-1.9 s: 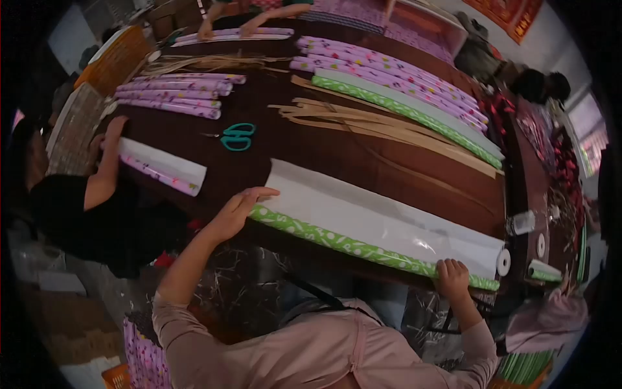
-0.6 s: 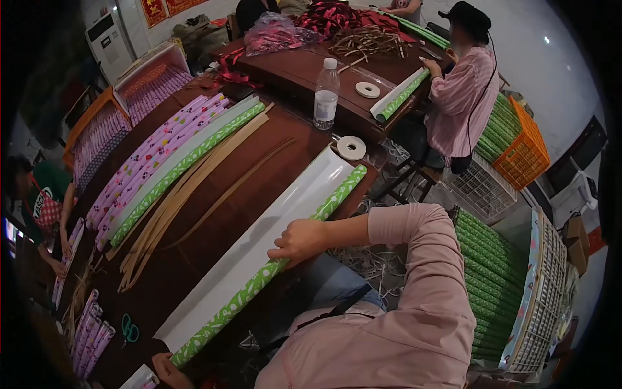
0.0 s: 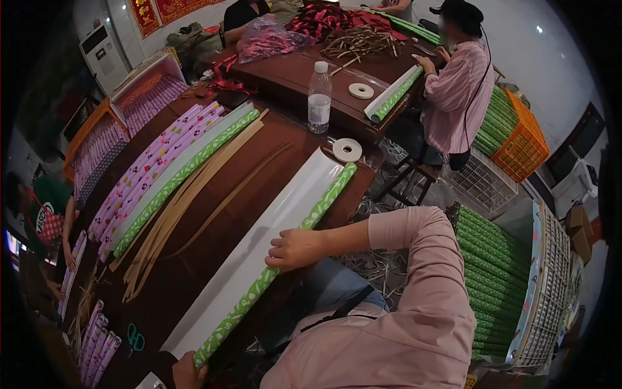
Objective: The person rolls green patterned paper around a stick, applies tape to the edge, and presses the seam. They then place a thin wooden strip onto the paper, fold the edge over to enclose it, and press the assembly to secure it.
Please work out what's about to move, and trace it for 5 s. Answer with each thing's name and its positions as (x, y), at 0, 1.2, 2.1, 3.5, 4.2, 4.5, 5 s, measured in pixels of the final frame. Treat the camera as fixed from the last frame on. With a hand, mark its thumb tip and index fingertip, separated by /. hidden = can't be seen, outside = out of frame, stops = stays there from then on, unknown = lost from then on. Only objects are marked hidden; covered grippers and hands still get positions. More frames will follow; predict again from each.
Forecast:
green patterned paper roll: (269, 272) (228, 272) (279, 241) (270, 265) (271, 266) (269, 262) (247, 289)
left hand: (203, 367)/(194, 353) (167, 339)/(152, 329) (191, 337)/(177, 323) (214, 354)/(203, 339) (213, 344)/(202, 330) (211, 345)/(202, 331) (218, 342)/(205, 330)
right hand: (280, 270)/(273, 260) (200, 318)/(195, 310) (266, 262)/(259, 253) (283, 265)/(270, 257) (277, 273)/(268, 259) stops

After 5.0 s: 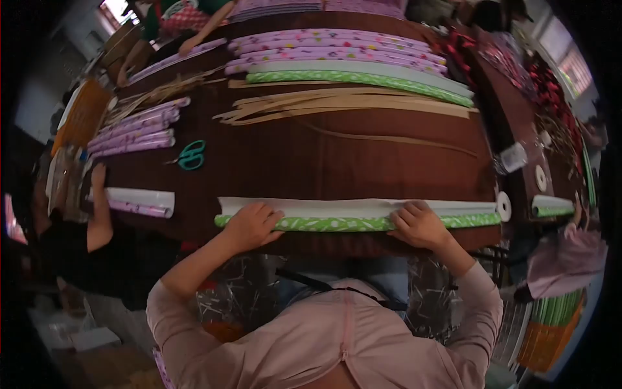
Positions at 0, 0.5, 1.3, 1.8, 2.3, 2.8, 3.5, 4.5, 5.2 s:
green patterned paper roll: (358, 223) (355, 217) (393, 218) (381, 223) (394, 222) (404, 223) (382, 223) (329, 226) (327, 228)
white tape roll: (503, 206) (503, 206) (503, 206) (503, 206) (503, 206) (503, 206) (502, 198) (287, 189) (274, 198)
left hand: (277, 233)/(280, 214) (273, 226)/(278, 204) (265, 214)/(274, 201) (285, 231)/(291, 207) (283, 231)/(291, 213) (286, 232)/(290, 212) (284, 234)/(290, 212) (286, 233)/(288, 216) (240, 221)/(235, 211)
right hand: (391, 234)/(395, 216) (405, 232)/(409, 212) (414, 229)/(418, 212) (419, 234)/(425, 218) (421, 231)/(426, 215) (420, 231)/(427, 215) (494, 196)/(504, 203) (293, 162)/(278, 181) (282, 167)/(271, 189)

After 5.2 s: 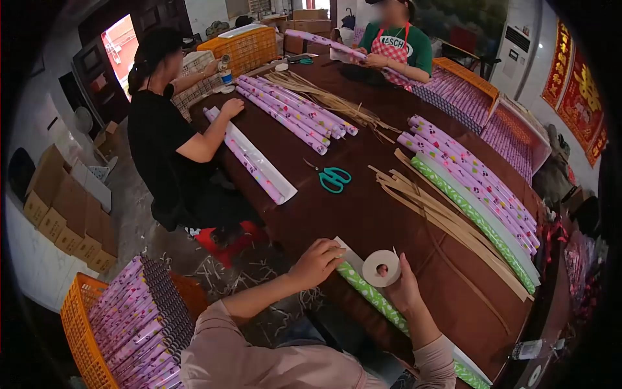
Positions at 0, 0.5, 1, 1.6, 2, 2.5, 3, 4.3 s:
green patterned paper roll: (397, 316) (394, 316) (394, 314) (396, 315) (397, 317) (397, 317) (399, 317) (413, 320)
white tape roll: (381, 268) (379, 269) (374, 266) (378, 271) (375, 275) (374, 274) (375, 274) (395, 274)
left hand: (341, 262)/(343, 252) (341, 255)/(346, 247) (343, 261)/(345, 253) (344, 261)/(348, 248) (346, 260)/(351, 257) (352, 263)/(355, 250) (350, 260)/(352, 255) (337, 242)/(333, 227)
right hand: (403, 253)/(383, 260) (401, 255)/(379, 262) (388, 268)/(375, 263) (366, 271)/(371, 267) (358, 279)/(366, 267) (357, 281)/(362, 269) (358, 280)/(361, 267) (377, 271)/(382, 267)

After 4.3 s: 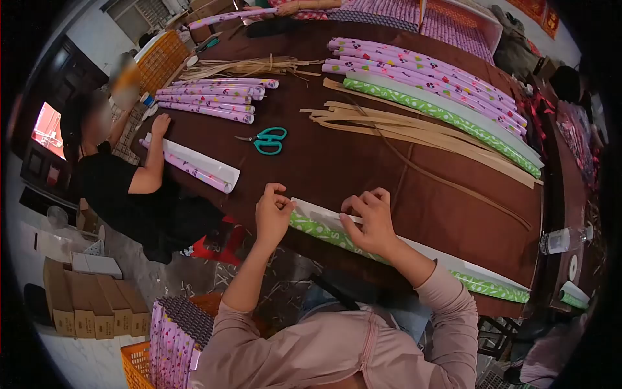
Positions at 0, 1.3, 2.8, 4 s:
green patterned paper roll: (408, 255) (410, 251) (409, 253) (393, 250)
white tape roll: (363, 214) (374, 208) (375, 208) (365, 210)
left hand: (294, 204)/(282, 191) (295, 202)/(283, 191) (294, 200)/(287, 188) (327, 231)/(324, 221)
right hand: (341, 219)/(346, 212) (351, 220)/(355, 220) (352, 217)/(354, 217) (352, 213)/(354, 213)

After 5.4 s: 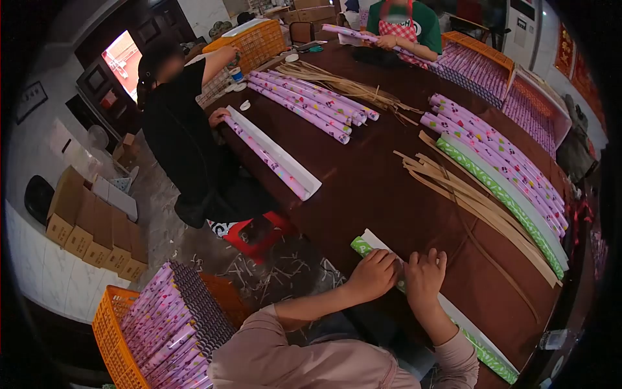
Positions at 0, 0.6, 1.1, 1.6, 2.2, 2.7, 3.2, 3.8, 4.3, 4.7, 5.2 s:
green patterned paper roll: (437, 303) (437, 303) (447, 312) (447, 308) (446, 307) (445, 311) (443, 309) (442, 308) (436, 306) (438, 305) (441, 307)
white tape roll: (428, 265) (428, 263) (429, 265) (429, 266) (429, 265) (430, 263) (429, 264) (431, 268) (441, 274) (449, 288) (464, 307)
right hand: (414, 263)/(417, 265) (414, 263)/(416, 265) (412, 262)/(415, 266) (408, 264)/(417, 264) (410, 265)/(418, 265) (411, 262)/(417, 266) (410, 265)/(416, 266) (407, 265)/(419, 266) (419, 272)/(434, 263) (433, 281)/(452, 275) (451, 297)/(472, 295)

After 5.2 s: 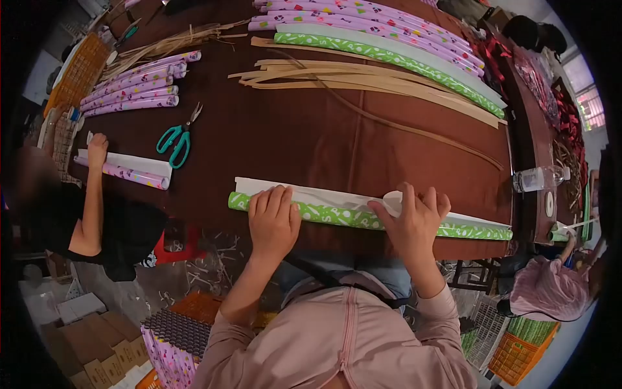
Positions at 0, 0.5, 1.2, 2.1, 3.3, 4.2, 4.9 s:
green patterned paper roll: (371, 216) (378, 217) (376, 217) (375, 216) (375, 217) (397, 221) (415, 223)
white tape roll: (400, 203) (400, 201) (401, 196) (403, 197) (401, 198) (430, 210) (467, 216)
left hand: (294, 206)/(288, 191) (293, 206)/(289, 189) (306, 212)/(300, 192) (256, 199)/(261, 185) (367, 224)/(370, 202) stops
right hand: (378, 199)/(403, 185) (372, 198)/(396, 183) (372, 198)/(388, 183) (372, 199)/(388, 183) (378, 198)/(390, 183) (412, 213)/(431, 195) (448, 212)/(470, 202)

